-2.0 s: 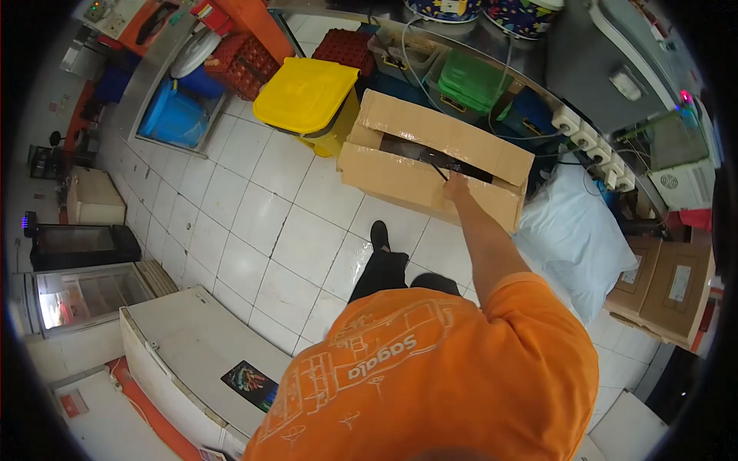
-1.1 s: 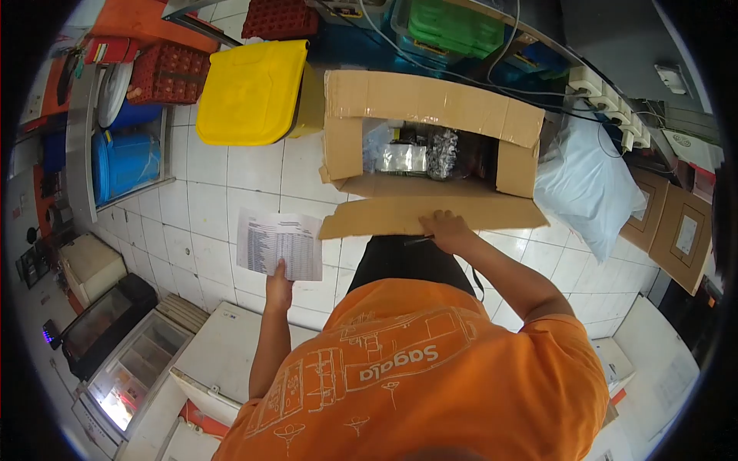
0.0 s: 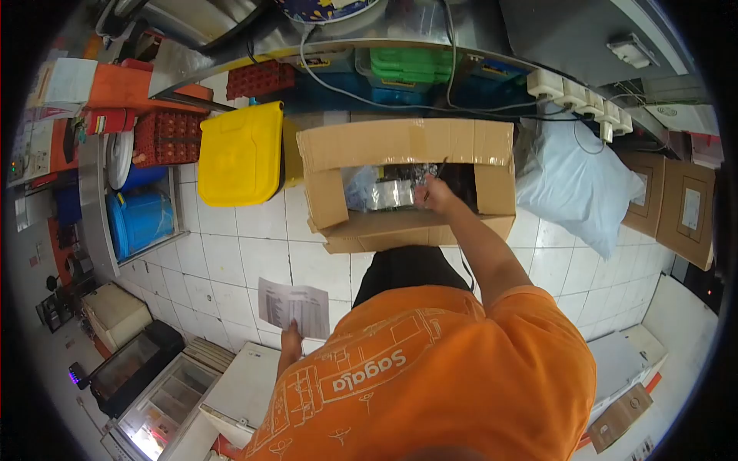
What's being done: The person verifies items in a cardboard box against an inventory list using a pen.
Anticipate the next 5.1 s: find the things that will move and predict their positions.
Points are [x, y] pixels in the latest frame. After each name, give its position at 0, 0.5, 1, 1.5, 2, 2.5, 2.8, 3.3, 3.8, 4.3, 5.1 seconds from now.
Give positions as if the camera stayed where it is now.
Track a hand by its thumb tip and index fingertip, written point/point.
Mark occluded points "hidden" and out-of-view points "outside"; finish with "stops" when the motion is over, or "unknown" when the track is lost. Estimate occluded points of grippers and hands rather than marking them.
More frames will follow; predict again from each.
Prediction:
large cardboard box: [406, 184] [405, 176] [403, 166] [405, 206] [407, 172] [405, 158] [402, 153] stops
printed inventory list: [293, 308] [313, 300] [310, 303] [317, 299] [316, 298] [307, 302] [311, 285] [285, 261] [272, 229] [314, 184] [273, 150]
black pen: [439, 171] [429, 132] [417, 91] [413, 154] [443, 128] [436, 157] [432, 174] [424, 202] [426, 188] [372, 176] [297, 163]
clear bag of dark cutlery: [442, 182] [442, 182] [442, 182] [442, 182] [442, 182] [442, 182] [442, 182] [442, 182] [442, 182] [442, 182] [430, 154]
left hand: [296, 320]/[297, 326] [306, 311]/[309, 312] [305, 312]/[304, 311] [312, 311]/[313, 309] [315, 314]/[313, 317] [308, 318]/[309, 320] [313, 303]/[315, 305] [277, 277]/[279, 278] [264, 247]/[266, 245] [303, 203]/[313, 193] [283, 160]/[275, 163]
right hand: [426, 175]/[418, 181] [440, 110]/[433, 110] [419, 95]/[424, 88] [415, 158]/[420, 158] [445, 135]/[450, 125] [450, 204]/[448, 195] [440, 195]/[440, 194] [432, 205]/[437, 204] [428, 176]/[426, 191] [336, 180]/[329, 188] [412, 159]/[443, 149]

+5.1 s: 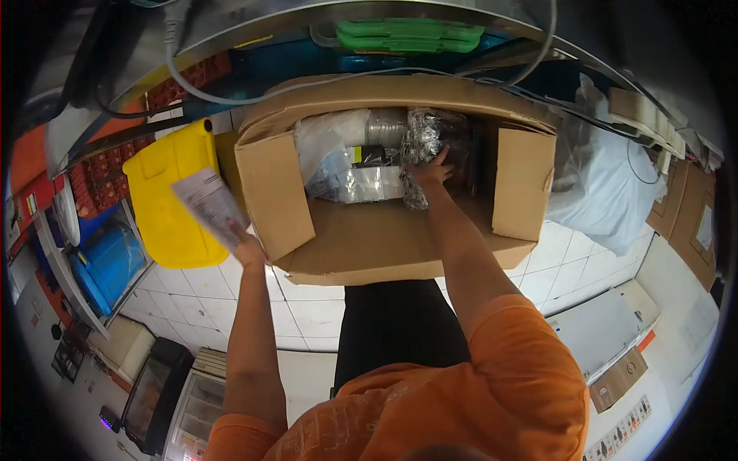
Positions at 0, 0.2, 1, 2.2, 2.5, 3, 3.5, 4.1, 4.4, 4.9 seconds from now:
printed inventory list: [210, 207] [236, 193] [259, 188] [251, 189] [251, 192] [247, 194] [247, 197] [251, 195] stops
black pen: [247, 228] [231, 224] [240, 216] hidden hidden [241, 216] [239, 217] [244, 214] stops
clear bag of dark cutlery: [434, 156] [435, 155] [434, 157] [360, 172] [356, 162] [356, 162] [356, 162] [352, 164] [349, 164] [343, 162]
left hand: [227, 223]/[218, 221] [248, 211]/[240, 202] [266, 211]/[255, 198] [264, 215]/[253, 199] [264, 216]/[255, 202] [260, 216]/[254, 203] [257, 214]/[249, 201] [258, 210]/[258, 200] stops
right hand: [409, 168]/[451, 150] [415, 167]/[455, 145] [428, 176]/[440, 184] [324, 214]/[331, 215] [344, 186]/[343, 182] [460, 161]/[464, 155] [463, 147]/[474, 147] [384, 164]/[401, 150] [382, 166]/[397, 165] [356, 185]/[383, 167]

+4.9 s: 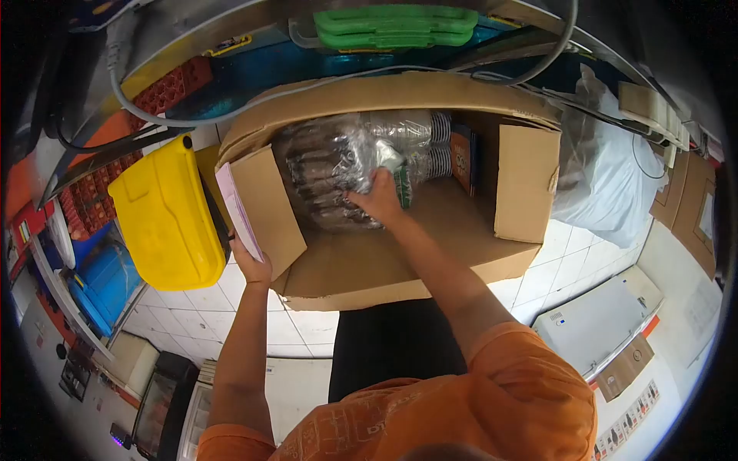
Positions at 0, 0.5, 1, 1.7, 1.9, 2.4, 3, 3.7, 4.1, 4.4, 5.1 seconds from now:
large cardboard box: [390, 190] [390, 191] [384, 192] [382, 190] [380, 188] [380, 191] [377, 193] [365, 190] [364, 189] [366, 189] [358, 192]
clear bag of dark cutlery: [332, 173] [329, 176] [430, 193] [449, 159] [433, 159] stops
green printed plastic packet: [402, 184] [402, 184] [402, 184] [402, 184] [402, 184] [395, 190] [437, 165] [462, 173] [447, 172] [390, 160] [390, 160]
right hand: [347, 197]/[375, 175] [344, 201]/[370, 160] [457, 221]/[485, 187] [461, 163]/[488, 146] [403, 185]/[414, 167] [390, 189]/[406, 186] [456, 188]/[470, 167] [497, 199]/[503, 162] [498, 157]/[504, 135] [351, 201]/[347, 173] [344, 174]/[357, 166]

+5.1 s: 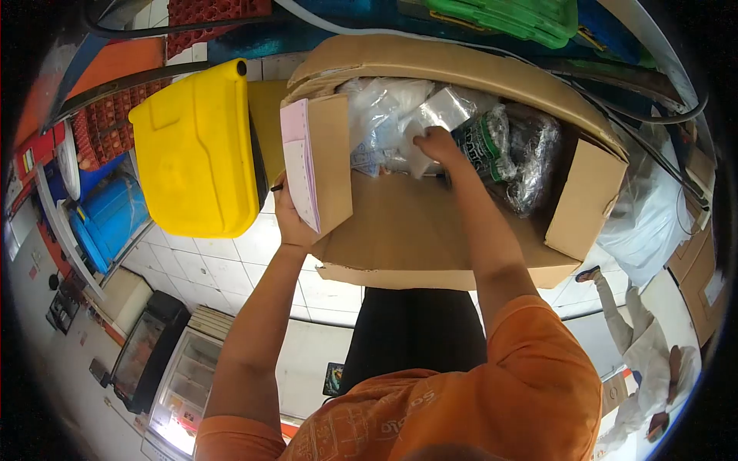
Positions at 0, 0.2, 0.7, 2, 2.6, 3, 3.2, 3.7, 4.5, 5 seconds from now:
shiny clear pack of plastic bags: [444, 112] [444, 112] [444, 112] [444, 142] [390, 148] [419, 164] [464, 166] [491, 142] [434, 100] [437, 101]
whitish clear pack of plastic bags: [415, 150] [391, 121] [426, 174] stops
left hand: [318, 188]/[308, 169] [314, 185]/[305, 168] [315, 184]/[309, 166] [292, 179]/[303, 168] [315, 186]/[306, 168] [307, 180]/[312, 167] [300, 180]/[305, 167] [297, 179]/[304, 167] [300, 177]/[309, 168] [289, 175]/[300, 171]
right hand: [413, 142]/[425, 137] [394, 127]/[400, 117] [376, 111]/[410, 104] [469, 123]/[450, 122] [381, 131]/[394, 124] [419, 158]/[419, 155] [459, 157]/[464, 154] [492, 118]/[498, 113] [433, 133]/[418, 110] [413, 125]/[420, 100]

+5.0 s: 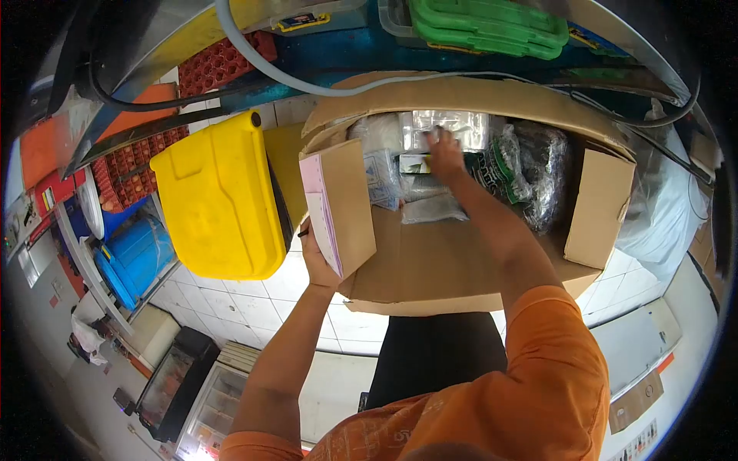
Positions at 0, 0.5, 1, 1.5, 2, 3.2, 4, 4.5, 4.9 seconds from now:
printed inventory list: [321, 214] [319, 216] [320, 216] [318, 216] [318, 217] [316, 211] [316, 212] [312, 214] [303, 214]
blue-printed clear packet: [383, 174] [377, 170] [443, 178] [387, 176] [379, 171] [404, 206] [396, 205] [381, 193] [382, 193]
blue-printed clear packet: [393, 192] [393, 192] [393, 192] [393, 192] hidden [411, 221] [399, 219] [410, 216] [419, 214]
left hand: [312, 221]/[321, 216] [333, 229]/[332, 218] [314, 224]/[326, 213] [321, 232]/[323, 218] [316, 221]/[326, 212] [323, 232]/[327, 222] [324, 233]/[325, 223] [327, 231]/[327, 222] [317, 233]/[309, 222]
right hand: [426, 158]/[429, 133] [363, 140]/[362, 136] [461, 143]/[444, 147] [387, 160]/[389, 160] [368, 180]/[383, 174] [411, 204]/[411, 193] [400, 205]/[401, 200] [389, 203]/[394, 194] [388, 189]/[390, 178]

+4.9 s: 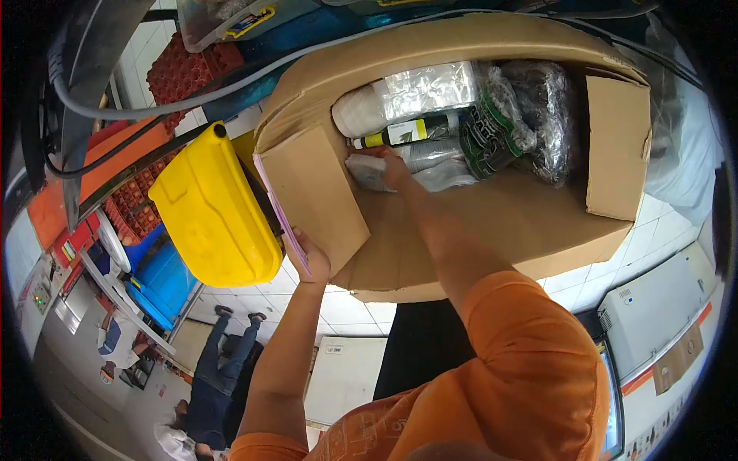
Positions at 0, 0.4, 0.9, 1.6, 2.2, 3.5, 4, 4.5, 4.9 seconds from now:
large cardboard box: [455, 157] [455, 163] [446, 165] [431, 167] [402, 183] [417, 167] stops
printed inventory list: [281, 212] [286, 209] [287, 208] [290, 206] [301, 200] [303, 199] [298, 202] stops
blue-printed clear packet: [369, 172] [401, 168] [431, 159] [427, 159] [417, 90] [424, 88] [429, 89] stops
blue-printed clear packet: [412, 186] [421, 183] [436, 177] [428, 156] stops
left hand: [297, 229]/[291, 218] [301, 225]/[301, 212] [302, 227]/[298, 212] [319, 228]/[298, 207] [316, 230]/[295, 208] [313, 224]/[299, 203] [318, 224]/[297, 204] [301, 223]/[296, 206] [323, 225]/[300, 204]
right hand: [382, 165]/[383, 153] [418, 172]/[420, 149] [448, 147]/[454, 131] [439, 181]/[441, 178] [430, 128]/[414, 100] [431, 113]/[421, 90] [431, 112]/[443, 113] [436, 98]/[431, 110] [439, 99]/[433, 105]

